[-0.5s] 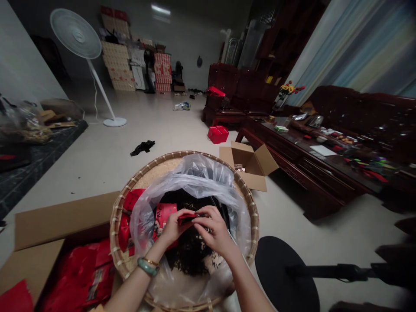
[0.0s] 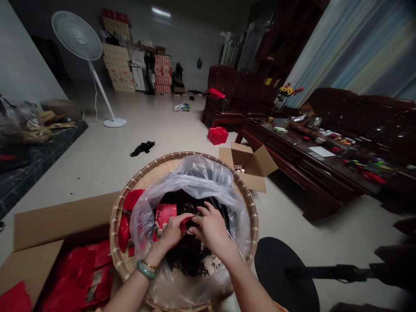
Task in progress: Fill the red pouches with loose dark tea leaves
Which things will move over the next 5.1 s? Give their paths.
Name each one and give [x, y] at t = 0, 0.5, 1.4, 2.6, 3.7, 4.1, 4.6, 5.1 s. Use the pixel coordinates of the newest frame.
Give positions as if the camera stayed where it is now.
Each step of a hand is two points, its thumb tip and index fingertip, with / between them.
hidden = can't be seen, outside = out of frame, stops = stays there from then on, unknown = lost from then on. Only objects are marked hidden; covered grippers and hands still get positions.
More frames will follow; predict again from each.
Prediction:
red tea pouch: [185, 225] [185, 225] [190, 227] [192, 230] [185, 224] [185, 227] [187, 232] [186, 233]
black handheld heat sealer: [224, 217] [224, 217] [224, 217] [224, 217] [214, 211] [209, 215] [198, 216] [200, 214]
left hand: [187, 229]/[195, 217] [191, 228]/[194, 218] [194, 238]/[195, 230] [197, 223]/[198, 220] [193, 223]/[190, 219] [194, 226]/[191, 222] [197, 230]/[194, 224] [190, 206]/[194, 209]
right hand: [191, 229]/[191, 223] [190, 222]/[188, 223] [187, 231]/[187, 231] [195, 215]/[196, 218] [216, 215]/[219, 203] [208, 222]/[208, 211] [199, 221]/[196, 215] [197, 220]/[195, 215]

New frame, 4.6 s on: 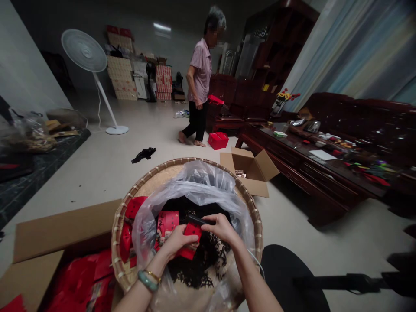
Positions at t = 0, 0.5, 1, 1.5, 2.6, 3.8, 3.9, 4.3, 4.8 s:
red tea pouch: [168, 224] [168, 224] [168, 224] [168, 224] [168, 224] [168, 224] [168, 224] [168, 224] [170, 238]
black handheld heat sealer: [202, 223] [203, 221] [201, 224] [199, 224] [211, 224] hidden hidden [215, 249] [215, 249]
left hand: [200, 237]/[197, 232] [193, 213]/[197, 216] [194, 214]/[197, 218] [193, 214]/[196, 219] [195, 229]/[193, 215] [195, 222]/[194, 225] [192, 220]/[192, 224] [188, 218]/[189, 221] [173, 227]/[170, 221]
right hand: [202, 228]/[199, 223] [200, 227]/[198, 222] [196, 221]/[197, 228] [195, 222]/[196, 227] [209, 214]/[211, 221] [199, 225]/[201, 228] [198, 227]/[201, 228] [201, 227]/[205, 230] [174, 224]/[169, 223]

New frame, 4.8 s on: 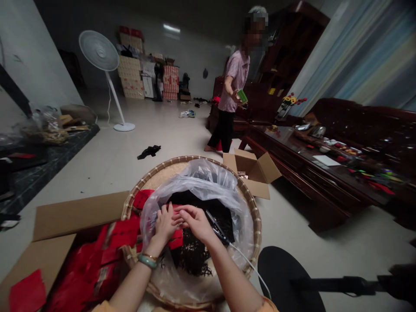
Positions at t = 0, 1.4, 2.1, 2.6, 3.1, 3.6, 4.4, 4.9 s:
red tea pouch: [174, 227] [189, 223] [191, 215] [190, 218] [192, 221] [187, 215] stops
left hand: [178, 218]/[174, 212] [192, 212]/[193, 214] [189, 210]/[191, 209] unknown
right hand: [181, 211]/[176, 211] [198, 215]/[194, 205] [195, 217]/[192, 213] [199, 215]/[190, 213] [196, 216]/[187, 218] [218, 212]/[216, 203] [201, 214]/[204, 200] [212, 206]/[212, 203]

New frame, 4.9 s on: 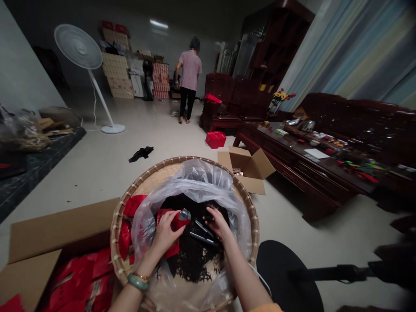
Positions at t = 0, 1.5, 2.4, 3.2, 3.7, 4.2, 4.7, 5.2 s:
red tea pouch: [180, 220] [191, 225] [189, 226] [185, 222] [188, 223] [188, 223] [191, 232] [198, 229]
handful of dark tea leaves: [209, 214] [207, 213] [195, 219] hidden hidden hidden hidden hidden
left hand: [182, 225]/[181, 212] [193, 230]/[193, 216] [191, 232]/[190, 216] [190, 224]/[187, 208] [188, 224]/[190, 209] [189, 225]/[185, 204] [192, 233]/[188, 204] [197, 235]/[198, 236]
right hand: [207, 208]/[208, 205] [215, 203]/[207, 202] [205, 210]/[192, 209] [207, 209]/[203, 203] [197, 215]/[194, 212] [194, 219]/[191, 216] [196, 231]/[195, 224] [203, 211]/[203, 215]

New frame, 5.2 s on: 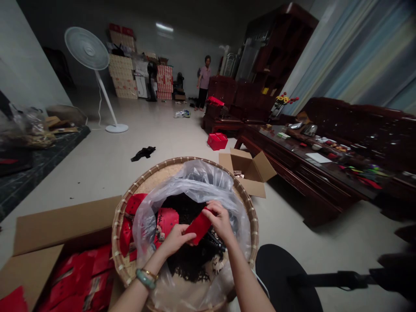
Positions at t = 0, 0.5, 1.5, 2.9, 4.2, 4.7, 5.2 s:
red tea pouch: [198, 228] [197, 218] [190, 223] [192, 237] [187, 229] [189, 228] [191, 240]
left hand: [197, 235]/[197, 236] [192, 233]/[189, 213] [191, 230]/[189, 215] [198, 236]/[199, 228] [192, 233]/[193, 216] [194, 234]/[191, 220] [194, 221]/[195, 226]
right hand: [204, 210]/[204, 215] [202, 217]/[200, 219] [199, 228]/[195, 216] [196, 220]/[198, 223] [197, 225]/[194, 226] [208, 217]/[208, 209] [197, 221]/[198, 223]

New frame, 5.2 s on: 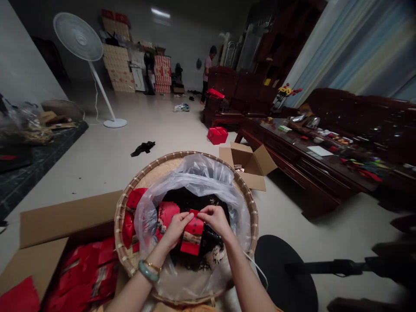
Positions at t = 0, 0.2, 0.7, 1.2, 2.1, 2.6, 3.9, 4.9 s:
red tea pouch: [192, 232] [192, 231] [186, 224] [188, 230] [188, 236] [188, 233] [188, 224] [186, 228]
black handheld heat sealer: [203, 226] [203, 226] [203, 225] [205, 215] [201, 216] [199, 212] [199, 208] [199, 212]
left hand: [195, 214]/[196, 219] [200, 222]/[199, 219] [192, 217]/[191, 215] [198, 224]/[196, 221] [192, 209]/[195, 210] [192, 206]/[195, 208] [197, 213]/[197, 214] [194, 208]/[194, 210]
right hand: [198, 214]/[199, 216] [198, 213]/[198, 215] [207, 236]/[206, 218] [207, 221]/[205, 213] [196, 218]/[194, 217] [193, 212]/[193, 215] [197, 206]/[198, 213] [194, 210]/[196, 214]

